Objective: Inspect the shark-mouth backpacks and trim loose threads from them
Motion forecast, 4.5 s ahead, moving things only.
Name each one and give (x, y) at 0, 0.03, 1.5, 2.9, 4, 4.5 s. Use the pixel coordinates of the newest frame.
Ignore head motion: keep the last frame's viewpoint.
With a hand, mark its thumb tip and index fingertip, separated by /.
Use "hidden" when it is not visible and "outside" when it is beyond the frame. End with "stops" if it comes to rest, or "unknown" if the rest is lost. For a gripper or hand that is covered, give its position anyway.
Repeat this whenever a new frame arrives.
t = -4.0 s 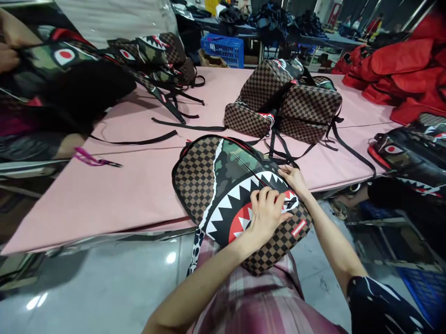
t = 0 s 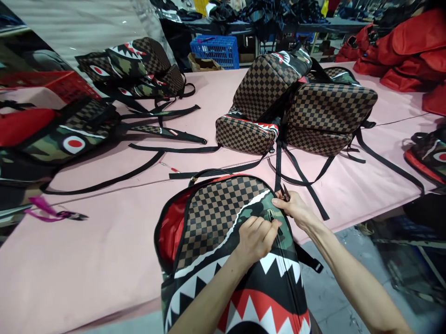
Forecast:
left hand: (276, 223)/(279, 224) (276, 224)/(280, 224) (274, 226)/(273, 230) (264, 219)/(265, 217) (264, 218)/(264, 219) (266, 215)/(263, 219)
right hand: (270, 200)/(280, 203) (271, 200)/(280, 203) (268, 203)/(278, 206) (272, 210)/(277, 206) stops

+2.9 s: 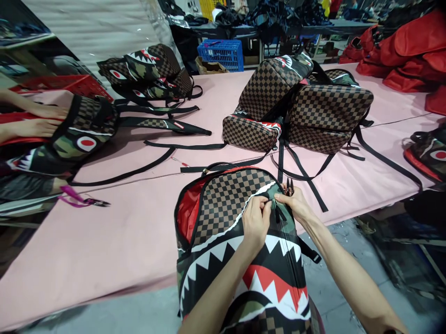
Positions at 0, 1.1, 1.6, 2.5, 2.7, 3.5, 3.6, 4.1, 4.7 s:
black thread snips: (289, 188) (288, 189) (288, 188) (290, 190) (288, 189) (314, 189) (324, 190) (292, 231) (301, 204)
clear pen with black tip: hidden hidden hidden (149, 180) (149, 180) (154, 173) (152, 161) (283, 225) (304, 206)
left hand: (267, 205)/(268, 203) (267, 205)/(267, 206) (268, 203)/(266, 206) (268, 203)/(268, 205) (265, 205)/(267, 207) (152, 177)/(150, 181) (155, 172)/(155, 174) (265, 227)/(264, 226) (264, 179)/(259, 164)
right hand: (274, 197)/(279, 195) (273, 198)/(276, 195) (274, 197)/(279, 196) (274, 196)/(277, 193) (275, 196)/(277, 193) (309, 177)/(302, 182) (308, 182)/(305, 180) (270, 234)/(266, 222) (285, 197)/(285, 200)

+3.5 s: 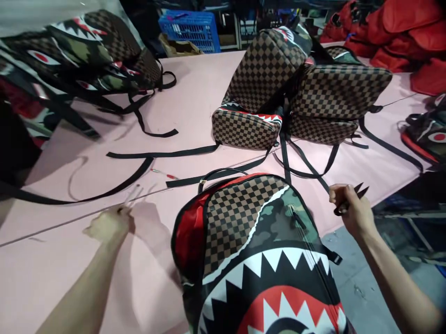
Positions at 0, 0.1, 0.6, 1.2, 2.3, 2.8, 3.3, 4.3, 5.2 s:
shark-mouth checkered backpack: (254, 260) (254, 260) (254, 260) (257, 263) (258, 268) (259, 268) stops
black thread snips: (352, 198) (375, 203) (347, 266) (342, 221) (319, 214) (319, 214) (322, 215) hidden hidden
clear pen with black tip: (131, 198) (124, 185) (360, 283) (369, 239) (335, 231) (334, 230) (337, 231) (322, 240) (326, 239)
left hand: (129, 203)/(128, 209) (131, 199)/(132, 202) (309, 265)/(310, 266) (284, 190)/(274, 171) (286, 173)/(265, 182) stops
right hand: (344, 184)/(331, 188) (351, 194)/(341, 188) (321, 276)/(308, 256) (321, 214)/(318, 215) (303, 209)/(303, 218) (303, 210)/(302, 218) (304, 210)/(304, 219) (300, 220)/(297, 222) (301, 218)/(298, 222)

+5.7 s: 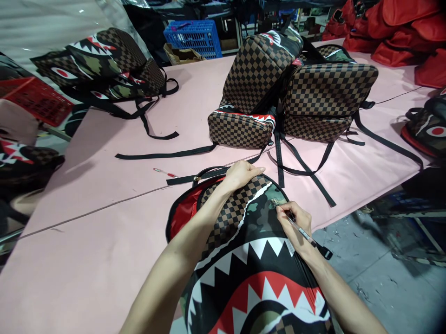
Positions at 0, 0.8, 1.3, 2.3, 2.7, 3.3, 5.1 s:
shark-mouth checkered backpack: (249, 260) (245, 268) (245, 268) (245, 268) (257, 283) (247, 255) (272, 321)
black thread snips: hidden hidden (331, 233) (318, 230) (314, 229) (309, 232) (410, 318)
clear pen with black tip: (298, 227) (224, 306) (137, 214) (153, 203) stops
left hand: (267, 168)/(246, 176) outside/(242, 326) (139, 226)/(139, 227) (149, 210)/(140, 211) (258, 231)/(254, 215) (276, 202)/(273, 210) (253, 299)/(249, 304)
right hand: (280, 209)/(278, 214) (215, 315)/(217, 315) (315, 228)/(308, 221) (302, 206)/(290, 196) (304, 228)/(300, 225) (297, 231)/(301, 233) (371, 321)/(359, 306)

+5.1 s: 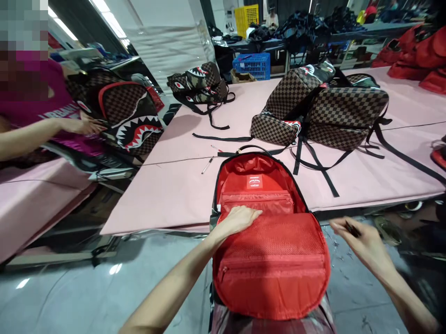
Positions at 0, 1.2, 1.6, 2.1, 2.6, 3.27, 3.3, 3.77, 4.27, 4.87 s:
shark-mouth checkered backpack: (268, 232) (271, 229) (266, 227) (258, 230) (294, 228) (284, 236) (286, 235) (300, 220) (305, 216) (310, 226)
black thread snips: (352, 228) (285, 204) (291, 203) (302, 201) (320, 199) (277, 214) (279, 216) (337, 180) (334, 178) (348, 202)
left hand: (260, 211)/(256, 220) (239, 219)/(237, 223) (246, 209)/(245, 216) (211, 213)/(217, 214) (257, 249)/(253, 258) (252, 186)/(241, 197) (245, 178)/(236, 190) (220, 187)/(224, 190) (246, 210)/(248, 215) (257, 217)/(255, 218)
right hand: (327, 226)/(325, 227) (287, 203)/(285, 204) (259, 158)/(258, 153) (303, 212)/(304, 226) (308, 198)/(307, 182) (277, 213)/(267, 198) (275, 211)/(266, 201) (319, 182)/(325, 185) (325, 178)/(329, 182) (338, 199)/(342, 195)

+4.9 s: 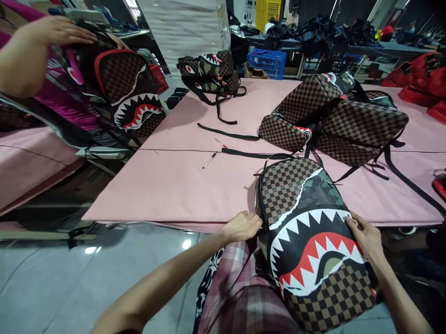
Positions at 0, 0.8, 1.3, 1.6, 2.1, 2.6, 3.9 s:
shark-mouth checkered backpack: (312, 241) (310, 234) (310, 244) (326, 285) (310, 264) (309, 282) (290, 255)
left hand: (261, 227)/(257, 226) (259, 187)/(260, 189) (265, 239)/(262, 237) (310, 219)/(302, 216) (289, 244)/(295, 232) (277, 240)/(294, 226) outside
right hand: (346, 218)/(348, 213) (341, 220)/(344, 215) (348, 219)/(347, 212) (357, 229)/(340, 216) (311, 278)/(305, 245) (306, 272)/(309, 270) outside

